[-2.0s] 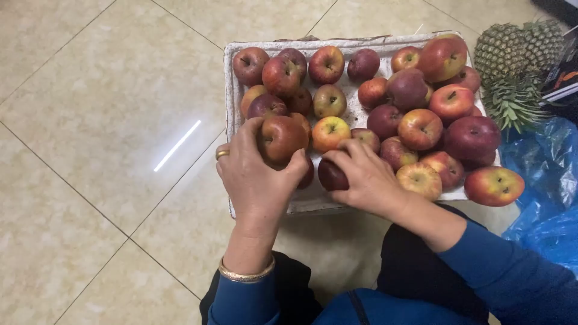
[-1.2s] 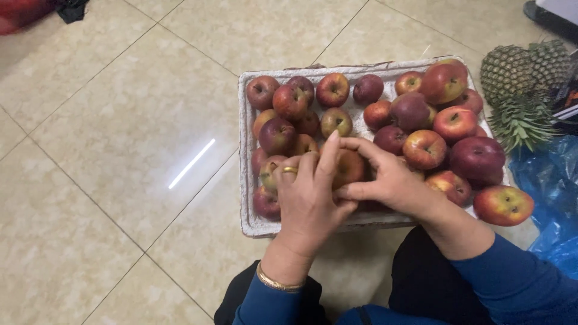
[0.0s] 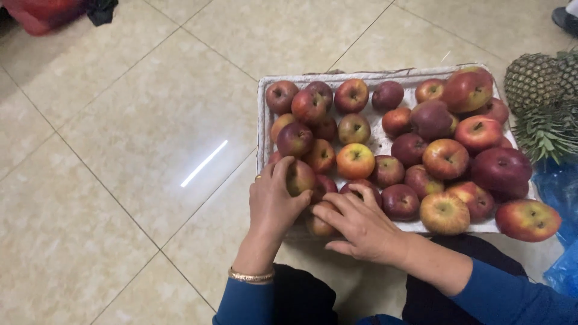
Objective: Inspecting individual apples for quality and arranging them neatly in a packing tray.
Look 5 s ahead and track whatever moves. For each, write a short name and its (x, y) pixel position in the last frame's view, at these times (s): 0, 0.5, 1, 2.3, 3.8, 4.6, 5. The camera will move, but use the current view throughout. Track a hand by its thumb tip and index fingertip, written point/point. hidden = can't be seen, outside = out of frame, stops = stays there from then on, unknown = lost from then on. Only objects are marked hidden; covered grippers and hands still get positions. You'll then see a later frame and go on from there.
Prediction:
red and yellow-green blemished apple: (322, 219) (320, 221) (321, 221) (320, 211) (307, 212) (307, 220) (302, 220)
green and red apple with stem: (299, 178) (298, 179) (298, 179) (283, 172) (280, 180) stops
left hand: (311, 195)/(293, 159) (308, 198)/(293, 160) (309, 198)/(294, 159) (297, 187)/(275, 142) (238, 162)/(221, 145) (165, 177)/(142, 165) (178, 173)/(153, 162)
right hand: (328, 245)/(315, 210) (326, 241)/(314, 207) (327, 238)/(315, 205) (317, 235)/(311, 192) (317, 232)/(308, 191) (318, 238)/(307, 203) (313, 233)/(299, 208)

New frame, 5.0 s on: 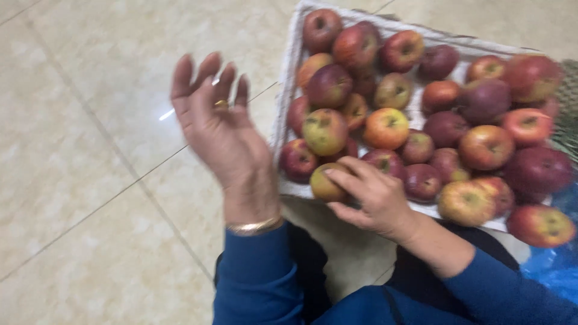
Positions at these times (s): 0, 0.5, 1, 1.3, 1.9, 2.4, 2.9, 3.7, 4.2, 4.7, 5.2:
purplish red apple: (485, 100) (485, 100) (485, 100) (468, 95) (482, 73) (407, 62) (391, 58) (387, 53) stops
small dark red apple: (438, 62) (438, 62) (438, 62) (438, 62) (438, 62) hidden hidden (465, 36) (437, 74) (402, 88) (373, 96)
left hand: (213, 85)/(184, 59) (208, 82)/(184, 56) (215, 84)/(194, 59) (216, 83)/(197, 59) (221, 88)/(202, 63) (229, 84)/(215, 59) (235, 82)/(220, 58) (232, 85)/(220, 61) (235, 81)/(224, 58) (239, 78)/(223, 55) (240, 79)/(226, 56)
right hand: (335, 199)/(330, 169) (408, 163)/(413, 123) (494, 114)/(507, 69) (457, 112)/(473, 80) (525, 65)/(473, 63) (397, 89)/(410, 37) (391, 91)/(405, 24) (483, 27)/(467, 15) (441, 101)/(466, 21) (383, 117)/(407, 63) (369, 114)/(387, 73)

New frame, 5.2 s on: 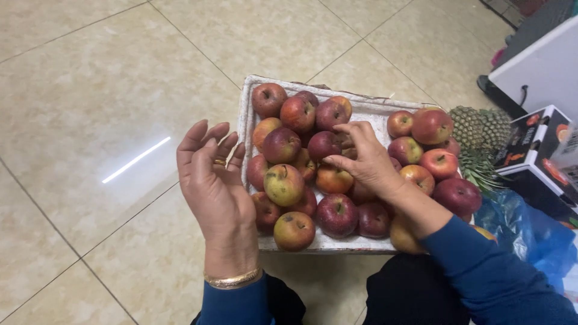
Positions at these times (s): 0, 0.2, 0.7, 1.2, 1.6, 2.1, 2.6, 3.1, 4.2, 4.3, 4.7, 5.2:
red-orange and yellow apple: (364, 147) (364, 147) (365, 138) (386, 137) (343, 169) (320, 178) (326, 179) stops
large red apple with yellow patch: (432, 125) (432, 125) (432, 125) (432, 125) (432, 125) (432, 125) (432, 125) (432, 116) (373, 116) (367, 117) (359, 115) (360, 116)
left hand: (214, 143)/(200, 125) (213, 144)/(199, 124) (212, 141)/(199, 124) (216, 139)/(202, 122) (219, 139)/(205, 120) (223, 138)/(210, 120) (219, 141)/(210, 123) (227, 137)/(217, 116) (231, 140)/(219, 121) stops
right hand: (323, 161)/(332, 127) (381, 125)/(386, 97) (359, 157)/(362, 123) (415, 116)/(380, 122) (348, 161)/(339, 145) (322, 173)/(313, 152) (431, 114)/(446, 83) (421, 131)/(437, 100) (367, 134)/(369, 101) (362, 133)/(363, 103) (353, 133)/(355, 100) (355, 136)/(357, 101)

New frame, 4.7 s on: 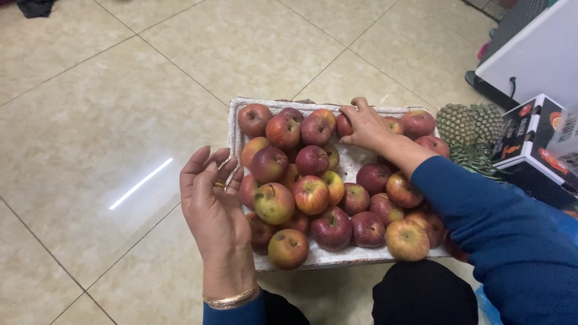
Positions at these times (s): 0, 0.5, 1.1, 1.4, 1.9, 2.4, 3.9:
large red apple with yellow patch: (345, 125) (347, 125) (350, 123) (348, 125) (351, 125) (357, 126) (357, 126)
orange-red streaked apple: (404, 190) (404, 190) (404, 190) (404, 190) (404, 190) (407, 187) (284, 183)
left hand: (215, 166)/(203, 150) (215, 167)/(203, 151) (217, 166)/(206, 150) (226, 163)/(215, 148) (230, 164)/(219, 148) (228, 164)/(217, 148) (275, 163)/(273, 141)
right hand: (342, 142)/(341, 109) (345, 145)/(343, 110) (345, 138)/(350, 109) (344, 143)/(348, 105) (356, 143)/(350, 103) (404, 200)/(393, 164) (372, 190)/(358, 159)

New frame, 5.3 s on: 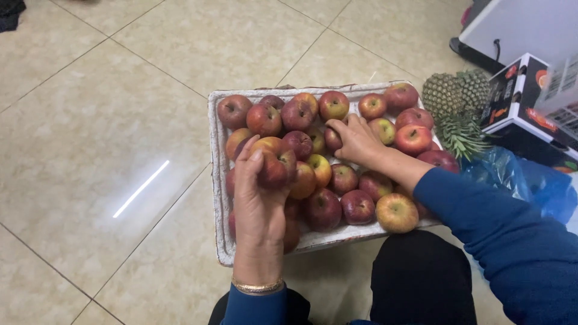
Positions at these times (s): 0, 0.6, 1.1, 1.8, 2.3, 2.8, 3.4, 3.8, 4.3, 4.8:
orange-red streaked apple: (272, 162) (268, 163) (272, 164) (277, 162) (276, 162) (274, 163) (272, 164) (277, 164) (276, 161) (263, 155)
dull red apple with green stem hollow: (342, 178) (342, 178) (343, 175) (350, 166) (345, 166) (345, 166) (338, 163) (343, 164) (357, 162) (345, 139)
small maroon apple: (358, 207) (358, 207) (358, 207) (358, 207) (356, 203) (347, 198) (352, 197) stops
left hand: (261, 152)/(256, 133) (256, 150)/(253, 132) (262, 153)/(257, 136) (268, 151)/(263, 133) (266, 151)/(260, 134) (266, 151)/(261, 135) (262, 152)/(257, 135) (265, 154)/(262, 138) (258, 154)/(261, 137) (243, 154)/(254, 150)
right hand: (337, 155)/(329, 123) (354, 147)/(352, 125) (345, 191)/(339, 165) (348, 178)/(352, 154) (369, 219)/(348, 186) (361, 218)/(342, 185) (337, 176)/(331, 155) (336, 176)/(330, 157) (353, 173)/(341, 153) (351, 155)/(336, 117)

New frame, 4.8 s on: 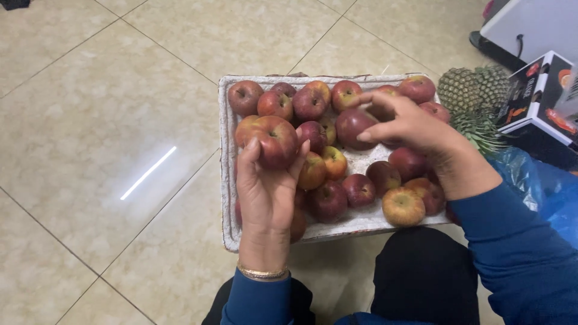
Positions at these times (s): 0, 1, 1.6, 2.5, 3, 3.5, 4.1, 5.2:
orange-red streaked apple: (269, 141) (250, 138) (239, 138) (238, 135) (242, 135) (249, 135) (250, 136) (256, 134)
dull red apple with green stem hollow: (357, 128) (269, 174) (264, 174) (266, 172) (269, 172) (274, 173) (273, 173) (278, 171)
yellow apple with orange blush: (403, 207) (400, 206) (399, 124) (358, 149) (355, 153) stops
left hand: (251, 137)/(261, 134) (229, 143)/(252, 122) (215, 142)/(239, 120) (216, 141)/(240, 120) (221, 141)/(241, 120) (227, 140)/(249, 121) (228, 140)/(253, 119) (236, 138)/(257, 119)
right hand: (361, 145)/(347, 105) (404, 226)/(392, 189) (417, 117)/(380, 119) (358, 166)/(350, 138) (358, 173)/(348, 140) (364, 162)/(355, 132) (388, 197)/(378, 164) (376, 201)/(377, 174)

